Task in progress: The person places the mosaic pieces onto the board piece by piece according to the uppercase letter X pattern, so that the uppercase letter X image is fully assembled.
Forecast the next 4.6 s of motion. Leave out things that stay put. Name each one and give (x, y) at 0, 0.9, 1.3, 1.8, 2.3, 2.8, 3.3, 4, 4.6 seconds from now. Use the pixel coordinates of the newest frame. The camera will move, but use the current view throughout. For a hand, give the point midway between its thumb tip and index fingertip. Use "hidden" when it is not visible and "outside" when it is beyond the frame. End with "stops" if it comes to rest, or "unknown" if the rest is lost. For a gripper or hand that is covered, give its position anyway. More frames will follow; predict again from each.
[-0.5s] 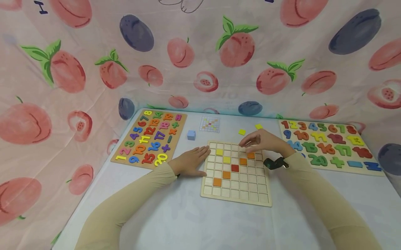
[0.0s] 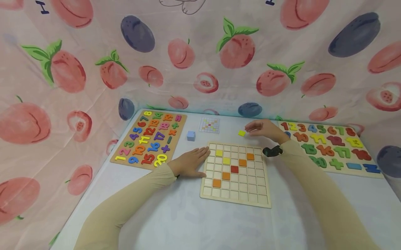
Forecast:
yellow square mosaic tile: (241, 133) (242, 133) (242, 133) (243, 134) (244, 133) (247, 134) (249, 140) (247, 165) (244, 176)
right hand: (247, 131) (243, 133) (243, 134) (244, 135) (245, 135) (248, 135) (250, 141) (248, 166) (245, 177)

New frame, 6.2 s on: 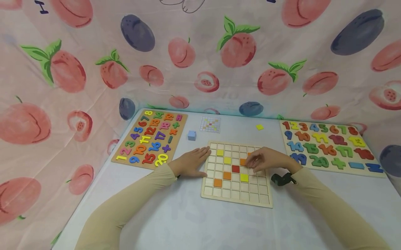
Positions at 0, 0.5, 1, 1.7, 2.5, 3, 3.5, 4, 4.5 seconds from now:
yellow square mosaic tile: (259, 127) (259, 127) (259, 127) (259, 127) (257, 133) (256, 133) (254, 132) stops
right hand: (249, 168) (255, 144) (259, 126) (260, 125) (258, 132) (257, 132) stops

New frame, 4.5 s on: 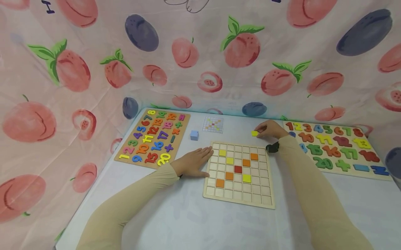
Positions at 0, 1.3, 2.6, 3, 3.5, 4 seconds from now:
yellow square mosaic tile: (255, 133) (251, 135) (257, 177) (258, 186) stops
right hand: (257, 134) (253, 137) (258, 178) (259, 186) stops

